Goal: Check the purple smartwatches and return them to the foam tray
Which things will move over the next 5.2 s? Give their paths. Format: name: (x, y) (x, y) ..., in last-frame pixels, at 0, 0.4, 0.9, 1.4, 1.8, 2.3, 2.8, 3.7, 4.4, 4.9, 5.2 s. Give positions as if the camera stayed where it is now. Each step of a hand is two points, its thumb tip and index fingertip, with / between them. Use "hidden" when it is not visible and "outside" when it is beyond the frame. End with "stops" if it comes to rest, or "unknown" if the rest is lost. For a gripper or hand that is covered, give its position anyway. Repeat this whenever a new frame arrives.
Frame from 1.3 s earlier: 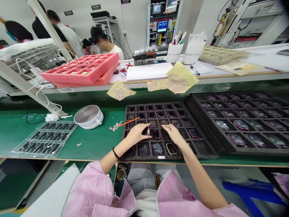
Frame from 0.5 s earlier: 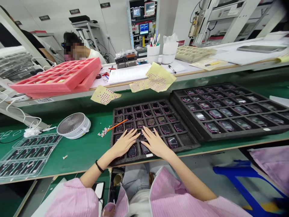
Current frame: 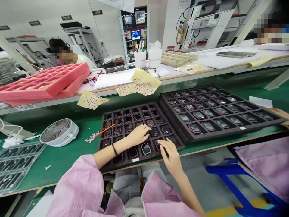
stack of purple smartwatches with one beige case: (153, 132) (161, 130) (172, 127) (167, 142) (163, 143) (146, 152) (112, 152) (81, 149) (73, 147) (65, 151) (61, 160)
left hand: (148, 135)/(151, 131) (155, 136)/(156, 128) (166, 133)/(169, 125) (160, 150)/(162, 144) (161, 149)/(162, 142) (148, 154)/(149, 147) (132, 154)/(137, 145) (93, 140)/(94, 139) (109, 146)/(110, 146) (105, 147)/(107, 150) (101, 160)/(109, 150)
right hand: (162, 148)/(156, 141) (180, 152)/(174, 147) (188, 154)/(182, 149) (185, 153)/(179, 147) (182, 154)/(176, 148) (169, 153)/(163, 150) (128, 152)/(129, 139) (117, 141)/(114, 139) (114, 143)/(114, 135) (110, 148)/(112, 138) (112, 157)/(111, 143)

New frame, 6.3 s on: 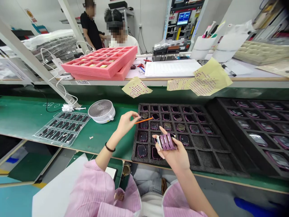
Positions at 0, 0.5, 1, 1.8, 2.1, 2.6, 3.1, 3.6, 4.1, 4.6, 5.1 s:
stack of purple smartwatches with one beige case: (166, 142) (165, 143) (162, 152) (154, 151) (158, 147) (162, 142) (163, 141) (166, 141) (161, 141) (162, 140) (165, 142)
left hand: (139, 117)/(139, 117) (155, 147)/(158, 150) (154, 157)/(155, 160) (132, 118)/(130, 119) (132, 122)/(131, 122) (156, 134)/(156, 130) (157, 137)/(158, 133) (160, 143)/(162, 135) (134, 126)/(137, 127) (129, 125)/(129, 125) (162, 138)/(160, 137)
right hand: (171, 136)/(160, 126) (167, 137)/(156, 128) (161, 146)/(154, 151) (153, 146)/(148, 134) (159, 142)/(153, 131) (163, 139)/(168, 126) (161, 141)/(169, 128) (165, 141)/(175, 129) (159, 140)/(166, 127) (162, 139)/(168, 126) (164, 140)/(171, 127)

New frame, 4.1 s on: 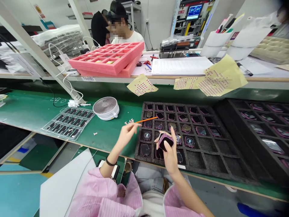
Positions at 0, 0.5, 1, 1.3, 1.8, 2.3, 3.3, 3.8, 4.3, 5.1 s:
stack of purple smartwatches with one beige case: (165, 141) (167, 141) (170, 143) (172, 143) (180, 141) (188, 140) (196, 144) (192, 136) (201, 138) (201, 139)
left hand: (138, 125)/(141, 126) (132, 123)/(133, 123) (167, 139)/(165, 137) (168, 138)/(168, 137) (176, 148)/(177, 135) (182, 149)/(190, 129) (197, 153)/(204, 141) (190, 141)/(194, 130) (185, 122)/(186, 120) (184, 127)/(187, 123)
right hand: (164, 140)/(171, 127) (167, 139)/(173, 127) (169, 141)/(176, 128) (171, 141)/(179, 128) (179, 141)/(186, 129) (187, 137)/(198, 126) (194, 145)/(190, 138) (196, 140)/(192, 133) (197, 139)/(195, 131) (193, 139)/(194, 133)

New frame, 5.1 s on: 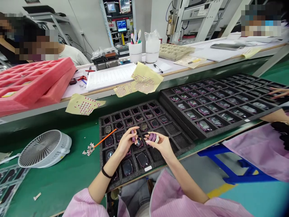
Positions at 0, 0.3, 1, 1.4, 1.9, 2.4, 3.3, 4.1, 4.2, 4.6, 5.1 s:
stack of purple smartwatches with one beige case: (153, 138) (153, 137) (160, 136) (172, 136) (171, 143) (163, 132) hidden hidden hidden hidden hidden
stack of purple smartwatches: hidden hidden hidden hidden hidden hidden (144, 159) (145, 159) (143, 160) (142, 161) (130, 165)
left hand: (137, 134)/(139, 128) (136, 133)/(138, 127) (138, 137)/(139, 129) (161, 153)/(163, 143) (171, 151)/(174, 133) (169, 139)/(164, 128) (138, 159)/(140, 155) (146, 165)/(144, 154) (146, 165)/(143, 154) (145, 166)/(143, 154) (132, 169)/(133, 157)
right hand: (147, 142)/(148, 134) (146, 141)/(148, 133) (153, 139)/(154, 131) (165, 139)/(167, 130) (168, 144)/(164, 139) (169, 118)/(165, 115) (177, 137)/(172, 133) (135, 199)/(151, 200) (130, 207)/(146, 203) (124, 197)/(139, 199) (133, 202)/(138, 206)

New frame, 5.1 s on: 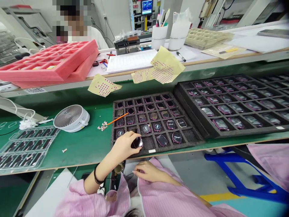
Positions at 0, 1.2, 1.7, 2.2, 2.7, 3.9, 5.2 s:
stack of purple smartwatches: (136, 143) (121, 151) (120, 149) (122, 145) (129, 142) (134, 136) (131, 143)
left hand: (137, 147)/(140, 137) (118, 153)/(125, 146) (121, 154)/(124, 144) (124, 150)/(125, 138) (115, 137)/(115, 132) (118, 134)/(120, 132) (119, 136)/(121, 133)
right hand: (134, 172)/(138, 177) (135, 178)/(132, 181) (135, 136)/(134, 140) (124, 147)/(122, 134) (126, 139)/(124, 134) (134, 132)/(130, 127) (130, 139)/(132, 125)

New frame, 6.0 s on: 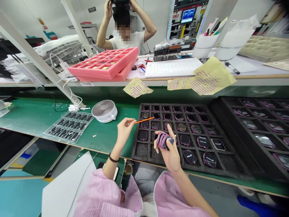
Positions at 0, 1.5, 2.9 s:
stack of purple smartwatches: (165, 142) (162, 152) (166, 141)
left hand: (136, 122)/(135, 121) (155, 147)/(161, 140) (157, 136)/(160, 135)
right hand: (167, 138)/(169, 124) (164, 149)/(160, 133) (167, 137)/(171, 124)

